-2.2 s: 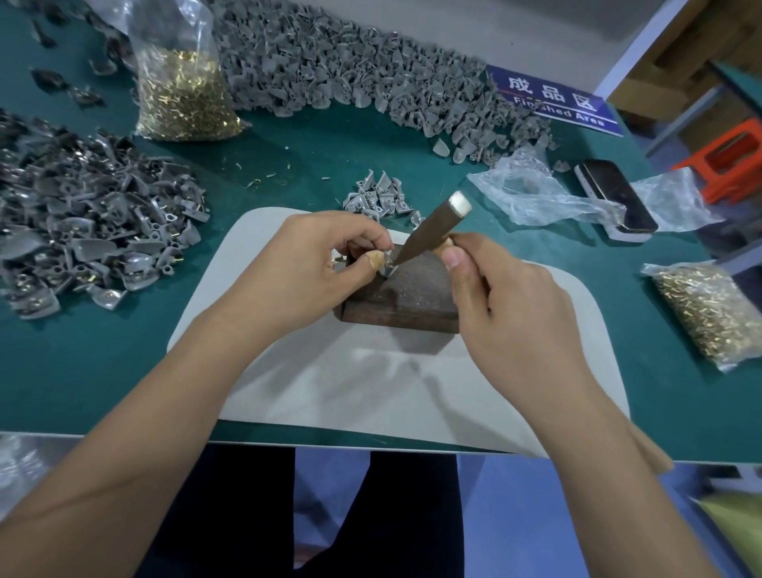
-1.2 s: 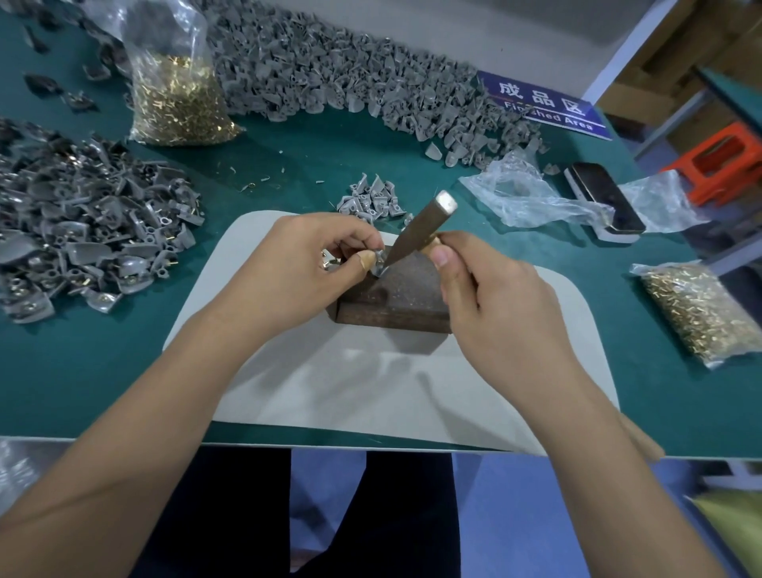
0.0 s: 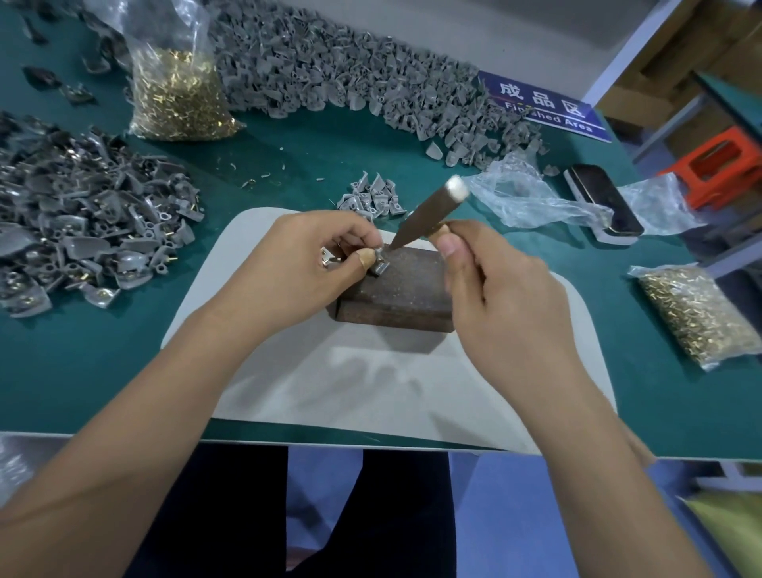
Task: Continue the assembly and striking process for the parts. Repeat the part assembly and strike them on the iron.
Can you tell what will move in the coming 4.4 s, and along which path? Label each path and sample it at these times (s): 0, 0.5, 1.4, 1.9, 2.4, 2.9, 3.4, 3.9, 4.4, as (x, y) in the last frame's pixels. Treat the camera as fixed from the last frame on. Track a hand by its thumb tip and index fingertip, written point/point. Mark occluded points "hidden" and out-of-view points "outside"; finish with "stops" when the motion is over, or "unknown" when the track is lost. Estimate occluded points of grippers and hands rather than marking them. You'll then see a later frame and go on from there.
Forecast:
wooden-handled hammer: (431, 216) (503, 248) (498, 265) stops
small gray metal part: (379, 265) (382, 243) (143, 213) (70, 178) hidden hidden hidden hidden hidden
left hand: (364, 253)/(376, 251) (368, 227)/(380, 235) (116, 207)/(131, 211) (54, 180)/(68, 174) (257, 234)/(267, 221) (290, 220)/(303, 220) (358, 133)/(358, 123) (344, 148)/(329, 172) (325, 170)/(317, 189)
right hand: (453, 235)/(438, 242) (503, 267)/(504, 275) (150, 232)/(129, 205) (78, 180)/(63, 161) (336, 180)/(333, 199) (359, 189)/(353, 210) (377, 151)/(371, 137) (393, 177)/(393, 177) (392, 181)/(392, 183)

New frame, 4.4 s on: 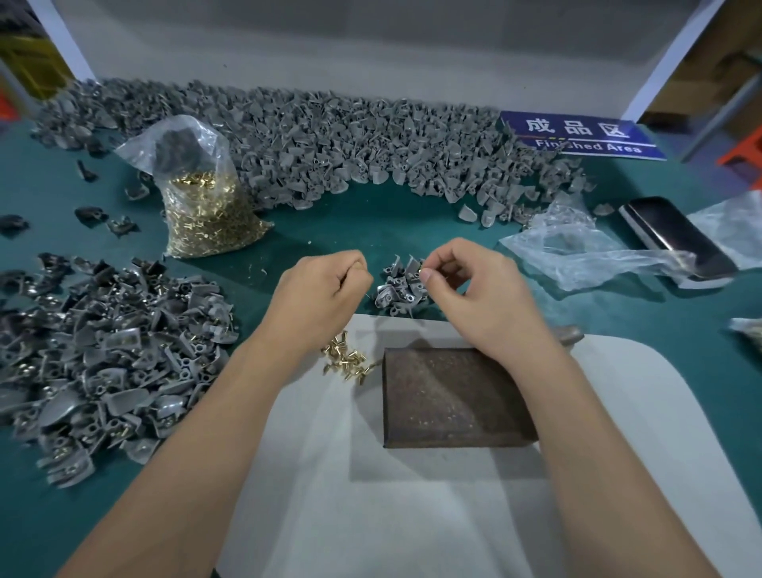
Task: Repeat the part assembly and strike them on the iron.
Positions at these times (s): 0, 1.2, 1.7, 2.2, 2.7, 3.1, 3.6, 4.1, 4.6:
small gray metal part: hidden (398, 234) (404, 255) (413, 257) (409, 261) (416, 261) (416, 270) stops
left hand: (353, 270)/(347, 290) (389, 241)/(397, 239) (396, 267)/(393, 260) (406, 265)/(418, 252) (399, 261)/(406, 251) (406, 263)/(411, 254) (408, 274)/(416, 261) (408, 264)/(411, 257) (408, 270)/(415, 266)
right hand: (426, 271)/(427, 275) (423, 273)/(423, 276) (430, 264)/(429, 265) (428, 266)/(428, 265) (429, 263)/(424, 264) (432, 254)/(429, 256) (424, 273)/(421, 274) (426, 266)/(422, 274) (425, 271)/(417, 278)

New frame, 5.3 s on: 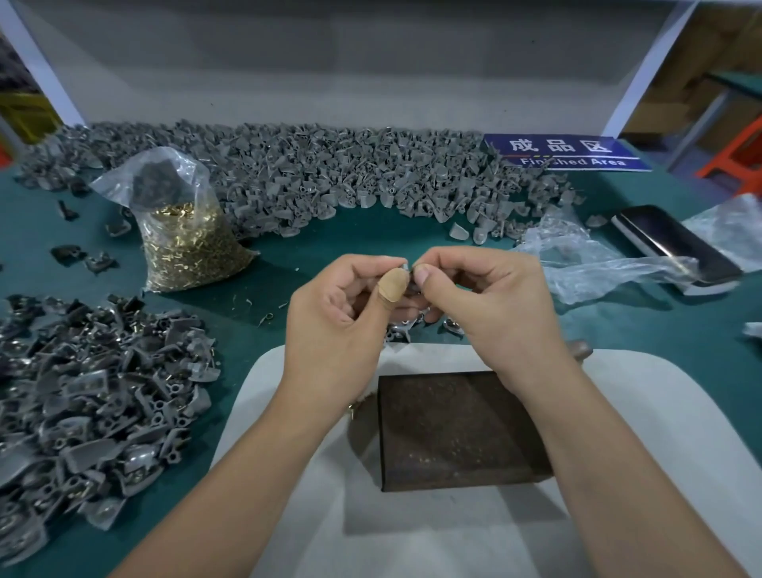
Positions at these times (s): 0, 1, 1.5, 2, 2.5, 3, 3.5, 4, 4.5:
wooden-handled hammer: (576, 350) (575, 351) (490, 337) (487, 354) (487, 348) (490, 333) (495, 331) (483, 342) (488, 338)
small gray metal part: (411, 280) (449, 386) stops
left hand: (399, 274)/(400, 267) (435, 384)/(436, 381) (438, 377)/(434, 371) stops
right hand: (422, 273)/(416, 287) (630, 409)/(632, 404) (567, 402)/(531, 415) (552, 418)/(520, 449) (550, 408)/(526, 446) (535, 378)/(538, 411) (542, 382)/(519, 371) (527, 397)/(517, 394) (525, 383)/(530, 413)

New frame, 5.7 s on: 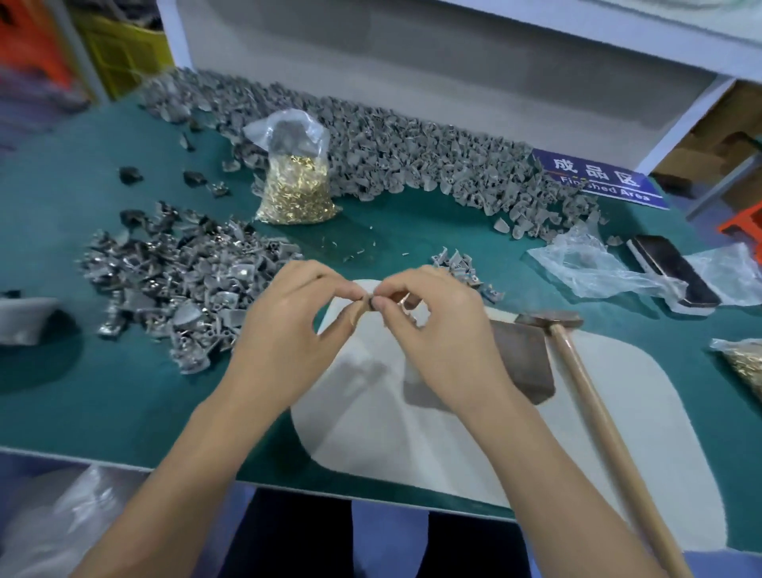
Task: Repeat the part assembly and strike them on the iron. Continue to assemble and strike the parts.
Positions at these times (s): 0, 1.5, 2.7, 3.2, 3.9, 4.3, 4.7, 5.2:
small gray metal part: hidden hidden hidden hidden (460, 266) (458, 251) (464, 256) (470, 255)
left hand: (360, 304)/(358, 295) (375, 297)/(379, 294) (479, 235)/(480, 257) (441, 282)/(444, 268) (448, 265)/(459, 257) (451, 242)/(458, 237) (456, 245)/(464, 242) (470, 260)/(476, 246)
right hand: (382, 303)/(378, 300) (430, 287)/(426, 294) (488, 248)/(485, 236) (485, 260)/(490, 259) (486, 261)/(476, 262) (483, 261)/(476, 258) (478, 256)/(477, 258) (488, 255)/(483, 254)

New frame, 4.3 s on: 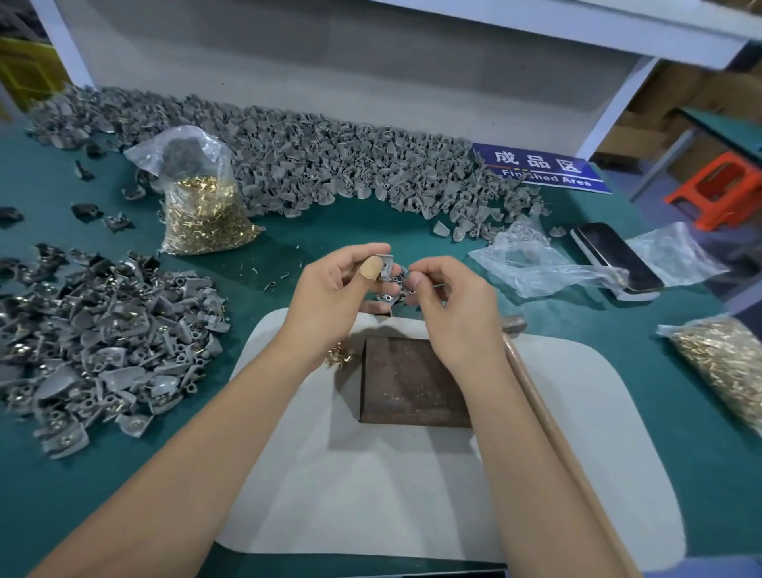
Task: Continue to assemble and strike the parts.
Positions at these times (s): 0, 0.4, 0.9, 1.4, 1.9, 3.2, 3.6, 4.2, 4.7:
wooden-handled hammer: (506, 329) (506, 329) (506, 329) (506, 329) (506, 329) (506, 329) (506, 329) (502, 336) (501, 296)
small gray metal part: (387, 268) (393, 274) (400, 272) (399, 274) (398, 276) (400, 277) (408, 284) (422, 359) (425, 360)
left hand: (378, 260)/(386, 252) (384, 263)/(392, 258) (400, 278)/(407, 261) (390, 275)/(395, 266) (385, 278)/(394, 271) (388, 283)/(397, 278) (398, 282)/(403, 275) (413, 351)/(416, 343) (410, 359)/(415, 357)
right hand: (417, 276)/(408, 274) (408, 272)/(407, 275) (419, 271)/(413, 270) (410, 273)/(408, 275) (408, 278)/(402, 281) (409, 286)/(403, 290) (418, 284)/(414, 279) (499, 335)/(489, 329) (540, 359)/(541, 350)

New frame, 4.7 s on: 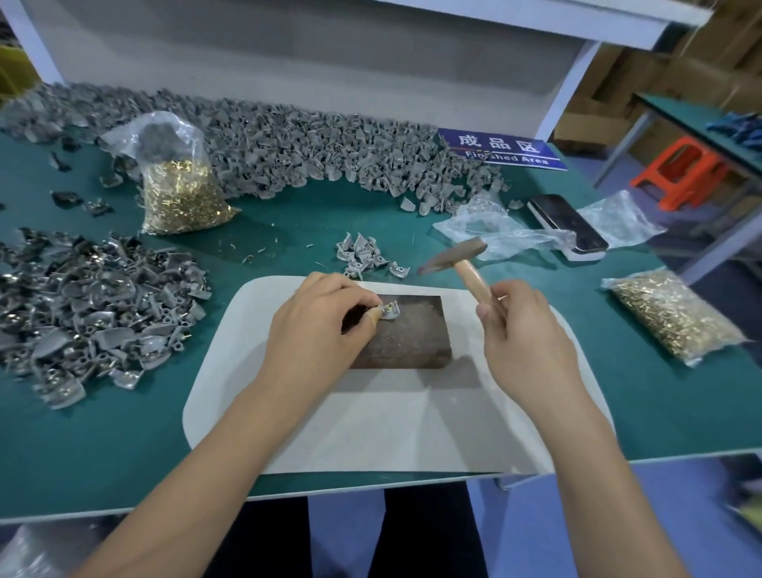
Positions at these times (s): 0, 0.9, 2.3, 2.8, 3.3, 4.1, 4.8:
wooden-handled hammer: (458, 256) (410, 277) (428, 264) (430, 251) (405, 287) (405, 291) (441, 245)
right hand: (490, 303)/(491, 297) (449, 312)/(432, 330) (469, 305)/(462, 330) (468, 300)/(458, 322) (449, 324)/(438, 348) (437, 334)/(419, 340) (469, 298)/(455, 297)

